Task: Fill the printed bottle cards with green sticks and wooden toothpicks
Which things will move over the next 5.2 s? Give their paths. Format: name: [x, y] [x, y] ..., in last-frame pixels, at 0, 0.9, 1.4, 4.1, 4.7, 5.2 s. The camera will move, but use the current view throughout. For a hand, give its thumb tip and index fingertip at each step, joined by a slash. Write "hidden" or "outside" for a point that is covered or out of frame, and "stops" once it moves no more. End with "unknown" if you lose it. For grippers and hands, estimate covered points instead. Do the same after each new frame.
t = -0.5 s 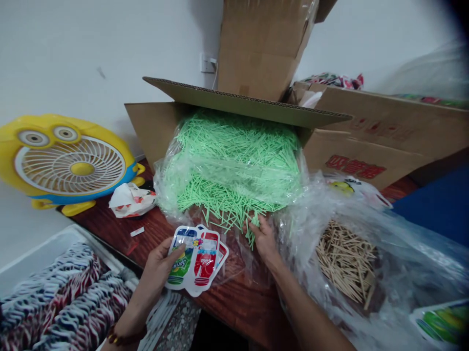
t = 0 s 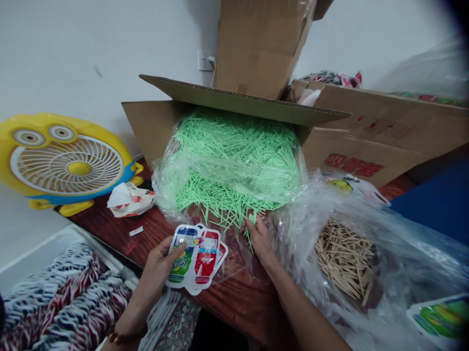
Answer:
printed bottle card pouch: [194, 257] [194, 257] [192, 258] [248, 327] [248, 338] [251, 331]
bunch of green sticks: [251, 224] [251, 225] hidden [272, 255] [272, 269] [271, 263]
left hand: [190, 245]/[188, 241] [190, 244]/[189, 241] [190, 245]/[188, 242] [240, 283]/[235, 294] [247, 285]/[238, 304] [251, 279]/[249, 288]

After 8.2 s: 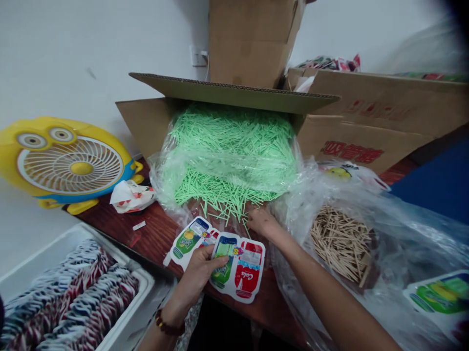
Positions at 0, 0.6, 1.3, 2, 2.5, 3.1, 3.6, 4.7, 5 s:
printed bottle card pouch: [237, 266] [260, 280] [272, 297] [278, 294] [277, 286] [288, 312] [304, 320] [304, 324] [302, 325]
bunch of green sticks: [226, 250] [245, 260] [257, 269] [265, 266] [263, 267] hidden hidden hidden hidden
single green stick: [254, 216] [262, 227] [275, 240] hidden hidden hidden hidden hidden hidden
bunch of wooden toothpicks: hidden hidden hidden hidden hidden hidden hidden [352, 245] [362, 266]
left hand: [231, 258]/[232, 254] [250, 270]/[251, 263] [263, 284]/[264, 274] [271, 279]/[269, 267] [276, 283]/[270, 266] [298, 295]/[291, 293] [312, 305]/[306, 307] [313, 307]/[303, 307] [311, 306]/[301, 305]
right hand: [252, 223]/[250, 222] [266, 220]/[265, 214] [277, 233]/[276, 226] [279, 250]/[268, 260] [287, 261]/[287, 270] [298, 280]/[301, 288] [349, 267]/[338, 275] [351, 248]/[350, 258] [363, 264]/[354, 261]

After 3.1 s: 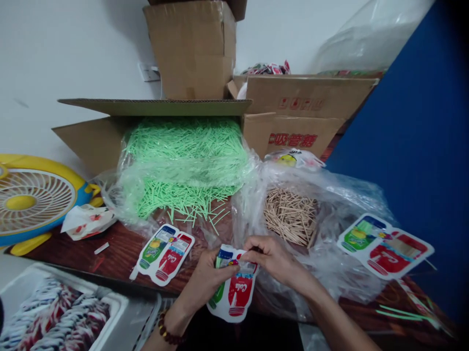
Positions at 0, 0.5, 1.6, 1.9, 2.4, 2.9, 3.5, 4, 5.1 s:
printed bottle card pouch: [233, 284] [247, 286] [247, 290] [246, 291] [251, 292] [250, 296] [252, 306] [277, 314] [270, 300]
bunch of wooden toothpicks: hidden hidden [293, 217] [295, 232] [293, 232] [298, 238] [305, 243] [327, 254] [283, 284]
left hand: [240, 267]/[236, 268] [253, 272]/[251, 276] [253, 274]/[249, 277] [251, 274]/[247, 276] [257, 275]/[253, 277] [253, 278]/[252, 282] [258, 287]/[257, 289] [281, 295]/[278, 298] [273, 281]/[273, 279]
right hand: [241, 255]/[244, 262] [279, 234]/[276, 243] [292, 220]/[293, 228] [295, 230]/[291, 229] [287, 228]/[287, 232] [294, 230]/[291, 232] [300, 236]/[295, 239] [335, 244]/[329, 243] [288, 269]/[271, 253]

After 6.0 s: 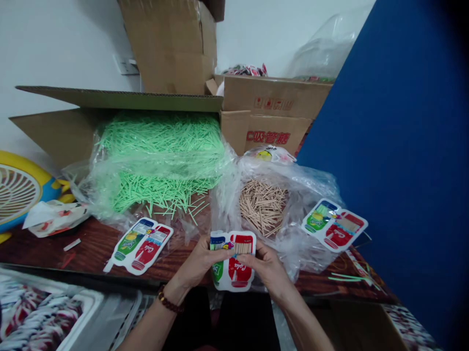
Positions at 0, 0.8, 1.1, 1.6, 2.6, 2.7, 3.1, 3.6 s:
left hand: [236, 251]/[235, 245] [243, 250]/[241, 247] [245, 255]/[246, 249] [242, 251]/[242, 249] [242, 256]/[244, 251] [243, 255]/[244, 252] [242, 257]/[241, 257] [240, 256]/[240, 255]
right hand: [239, 255]/[237, 241] [251, 254]/[246, 248] [250, 252]/[251, 254] [251, 251]/[250, 254] [250, 254]/[245, 245] [249, 253]/[245, 250] [248, 255]/[247, 253] [248, 253]/[248, 254]

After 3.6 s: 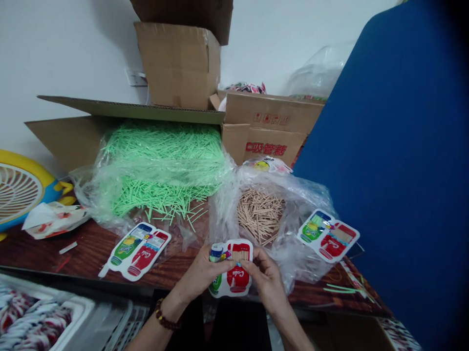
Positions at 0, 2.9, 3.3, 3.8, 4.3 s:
printed bottle card pouch: [230, 267] [310, 234] stops
left hand: [237, 264]/[237, 263] [119, 248]/[120, 240] [125, 244]/[125, 238] [124, 240]/[124, 238] [124, 237]/[121, 239]
right hand: [245, 261]/[245, 262] [218, 219]/[216, 218] [168, 204]/[169, 207] [163, 179]/[159, 178] [160, 181]/[152, 181]

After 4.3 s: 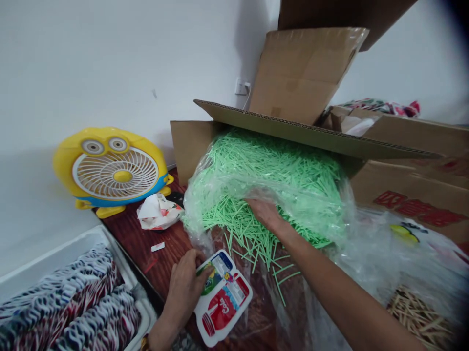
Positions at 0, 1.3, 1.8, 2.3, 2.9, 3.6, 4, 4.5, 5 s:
printed bottle card pouch: [221, 296] [220, 298] [216, 303] [229, 317] [250, 341] outside outside outside outside
bunch of green sticks: hidden [284, 258] [294, 277] [304, 283] [282, 285] [293, 309] [308, 318] outside [326, 350]
left hand: [208, 265]/[205, 266] [212, 266]/[210, 267] [221, 272]/[216, 270] unknown
right hand: [252, 204]/[242, 199] [279, 248]/[279, 250] [288, 278]/[283, 274] [301, 277]/[291, 270] [279, 292]/[276, 295] [286, 319]/[287, 325] [303, 326]/[302, 330] [354, 342]/[336, 326] [342, 344]/[315, 302]

